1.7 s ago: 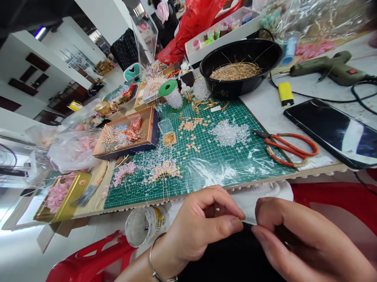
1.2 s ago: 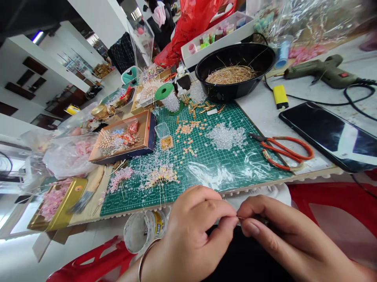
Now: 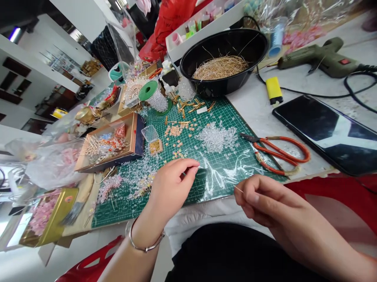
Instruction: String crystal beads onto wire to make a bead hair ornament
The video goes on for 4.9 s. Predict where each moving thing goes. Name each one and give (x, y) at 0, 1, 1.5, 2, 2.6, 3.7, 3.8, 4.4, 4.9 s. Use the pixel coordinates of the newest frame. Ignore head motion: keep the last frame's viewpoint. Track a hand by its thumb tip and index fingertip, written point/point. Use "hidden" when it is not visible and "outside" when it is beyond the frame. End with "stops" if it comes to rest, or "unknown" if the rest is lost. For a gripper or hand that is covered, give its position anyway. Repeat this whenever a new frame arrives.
gold wire sprig with crystal beads: (240, 190) (231, 226) outside outside (236, 271) hidden hidden (238, 268) (237, 266)
left hand: (194, 168)/(199, 168) (224, 219)/(230, 206) (241, 277)/(244, 275) (215, 249)/(226, 250) (231, 277)/(223, 254) outside/(242, 277) (223, 280)/(235, 266) outside/(233, 271) outside/(223, 266)
right hand: (245, 192)/(251, 207) (249, 229)/(254, 238) outside outside (254, 278)/outside (240, 265)/outside (241, 265)/outside outside (268, 277)/outside

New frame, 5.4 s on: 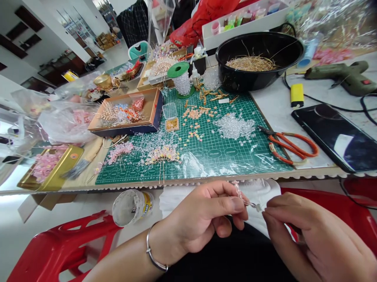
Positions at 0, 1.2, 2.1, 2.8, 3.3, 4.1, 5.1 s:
gold wire sprig with crystal beads: (251, 204) (253, 211) (254, 211) (253, 210) (254, 211) (256, 216) (257, 220)
left hand: (250, 205)/(239, 204) (257, 213)/(240, 207) (259, 214)/(242, 208) (256, 208)/(244, 208) (257, 212)/(244, 209) (261, 216)/(244, 212) (265, 228)/(251, 222)
right hand: (269, 219)/(261, 223) (280, 222)/(275, 228) (284, 226)/(275, 230) (274, 221)/(266, 219) (273, 216)/(271, 219) (275, 222)/(270, 226) (283, 218)/(267, 219)

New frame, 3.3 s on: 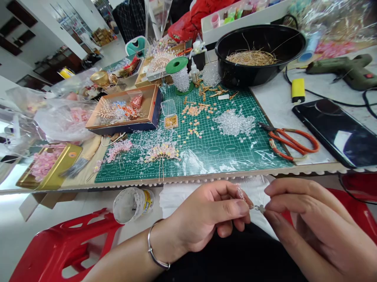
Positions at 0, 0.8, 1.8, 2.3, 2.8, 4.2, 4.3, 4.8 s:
gold wire sprig with crystal beads: (254, 207) (256, 212) (257, 216) (257, 217) (257, 217) (257, 213) (257, 212) (251, 209)
left hand: (257, 209)/(245, 205) (262, 212)/(244, 209) (266, 224)/(251, 218) (256, 220)/(249, 217) (249, 214)/(248, 221) (259, 215)/(251, 228) (259, 216)/(251, 228) (253, 214)/(247, 227)
right hand: (274, 212)/(271, 215) (275, 218)/(271, 221) (284, 214)/(267, 215) (276, 223)/(268, 222) (276, 220)/(275, 222) (278, 212)/(265, 207) (275, 210)/(264, 209) (275, 203)/(265, 205)

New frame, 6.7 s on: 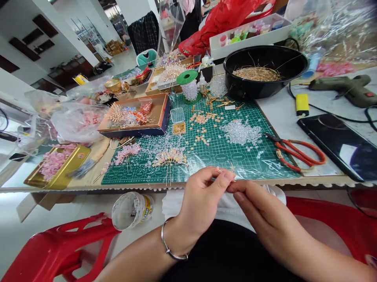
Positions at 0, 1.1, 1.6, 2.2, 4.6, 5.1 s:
gold wire sprig with crystal beads: (232, 175) (264, 199) (259, 205) (253, 202) (226, 179) (229, 171)
left hand: (232, 173)/(236, 185) (258, 200)/(254, 213) (247, 207)/(244, 211) (251, 198)/(247, 209) (222, 185)/(224, 187) (220, 180)/(225, 182)
right hand: (236, 194)/(226, 197) (282, 203)/(263, 186) (259, 196)/(257, 198) (251, 195)/(253, 200) unknown

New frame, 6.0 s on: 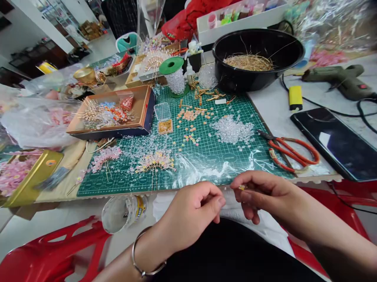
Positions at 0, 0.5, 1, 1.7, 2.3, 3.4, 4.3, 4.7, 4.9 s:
gold wire sprig with crystal beads: (243, 193) (263, 203) (239, 191) (218, 205) (234, 187) (243, 216) (240, 211) (232, 186) (224, 181)
left hand: (225, 198)/(223, 209) (223, 202)/(221, 214) (212, 220)/(213, 225) (221, 224)/(219, 229) (229, 188)/(228, 198) (233, 211)/(230, 220) (240, 222)/(232, 227) (233, 190)/(229, 202) (226, 181)/(224, 196)
right hand: (237, 193)/(233, 194) (266, 179)/(248, 192) unknown

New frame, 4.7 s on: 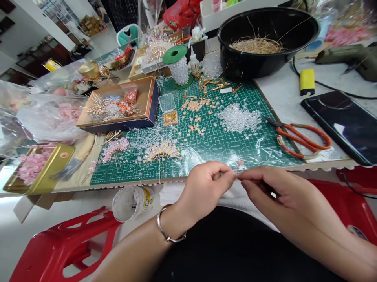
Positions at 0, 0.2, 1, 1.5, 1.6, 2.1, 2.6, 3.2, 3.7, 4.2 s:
gold wire sprig with crystal beads: (238, 170) (230, 164) (231, 169) (260, 207) (259, 211) (244, 192) (244, 196) (241, 190) (234, 186) (238, 189)
left hand: (239, 173)/(235, 185) (233, 164)/(230, 179) (230, 164)/(231, 185) (270, 210)/(248, 231) (270, 217)/(247, 234) (238, 185)/(229, 203) (244, 194)/(234, 199) (240, 191)/(236, 202) (236, 182)/(234, 196) (240, 186)/(236, 199)
right hand: (244, 182)/(235, 183) (248, 185)/(229, 173) (253, 187)/(237, 183) (242, 186)/(247, 191) (245, 188)/(251, 194) (263, 191)/(254, 191) (244, 186)/(250, 199) (245, 179)/(244, 188) (256, 197)/(243, 191) (262, 194)/(237, 188)

